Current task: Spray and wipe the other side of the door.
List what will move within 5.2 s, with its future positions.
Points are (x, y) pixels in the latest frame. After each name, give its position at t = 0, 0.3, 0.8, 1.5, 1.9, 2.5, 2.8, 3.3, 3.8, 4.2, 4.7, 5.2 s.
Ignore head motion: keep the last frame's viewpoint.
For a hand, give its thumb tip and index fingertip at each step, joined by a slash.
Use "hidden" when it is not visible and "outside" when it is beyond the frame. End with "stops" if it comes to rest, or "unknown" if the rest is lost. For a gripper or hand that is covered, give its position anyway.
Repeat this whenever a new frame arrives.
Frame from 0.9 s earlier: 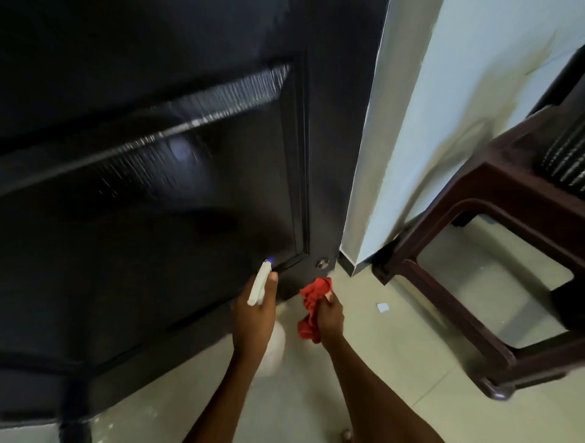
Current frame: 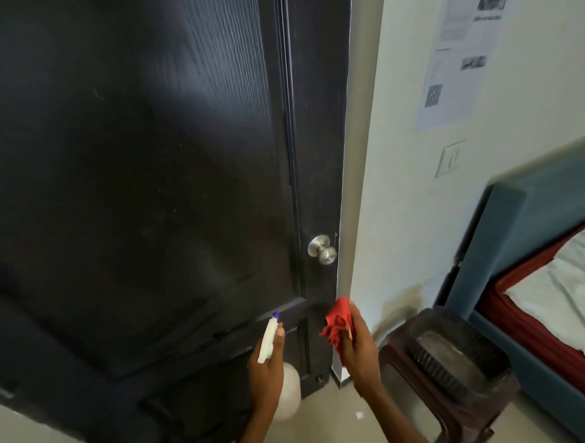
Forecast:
white spray bottle with blue nozzle: (283, 382) (292, 356) (294, 318) (284, 299) (282, 301) (338, 332) (396, 346) (433, 346) (429, 324) (431, 339) (434, 344) (437, 332)
red cleaning cloth: (337, 323) (340, 273) (322, 258) (318, 250) (318, 248) (364, 292) (422, 315) (468, 317) (494, 334) (490, 352) (491, 360) (509, 359)
dark wooden door with silver knob: (174, 215) (174, 215) (189, 209) (186, 212) (180, 210) (326, 310) stops
left hand: (282, 333)/(281, 330) (290, 312)/(290, 314) (299, 275)/(278, 270) (287, 257)/(262, 255) (285, 260)/(264, 261) (357, 285)/(350, 286) (421, 290)/(409, 294) (458, 288)/(452, 297) (448, 285)/(442, 294) (447, 317)/(439, 316) (445, 325)/(438, 324) (452, 318)/(444, 308)
right hand: (338, 326)/(347, 304) (331, 288)/(342, 258) (317, 287)/(322, 245) (307, 274)/(317, 236) (306, 273)/(315, 236) (365, 303)/(373, 271) (421, 317)/(420, 299) (465, 307)/(463, 303) (510, 334)/(507, 332) (503, 356)/(501, 359) (507, 365)/(505, 368) (523, 364)/(522, 371)

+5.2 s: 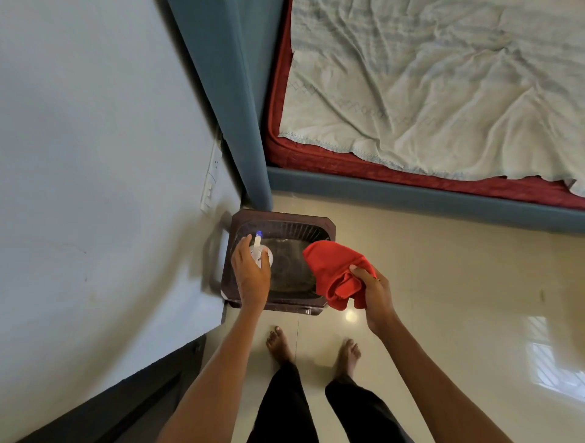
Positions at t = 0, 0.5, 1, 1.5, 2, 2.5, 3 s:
red cleaning cloth: (337, 272) (362, 263) (367, 297) (338, 324) (319, 310) (269, 300) (272, 300)
left hand: (265, 250)/(250, 240) (337, 247)/(337, 243) (363, 295)/(363, 284) (313, 348)/(296, 332) (291, 344)/(288, 340) (262, 324)/(260, 326) (263, 304)/(234, 316)
right hand: (350, 269)/(352, 276) (397, 279)/(375, 260) (385, 280)/(351, 246) (354, 294)/(351, 283) (296, 267)/(293, 256) (275, 276)/(262, 255) (273, 289)/(267, 278)

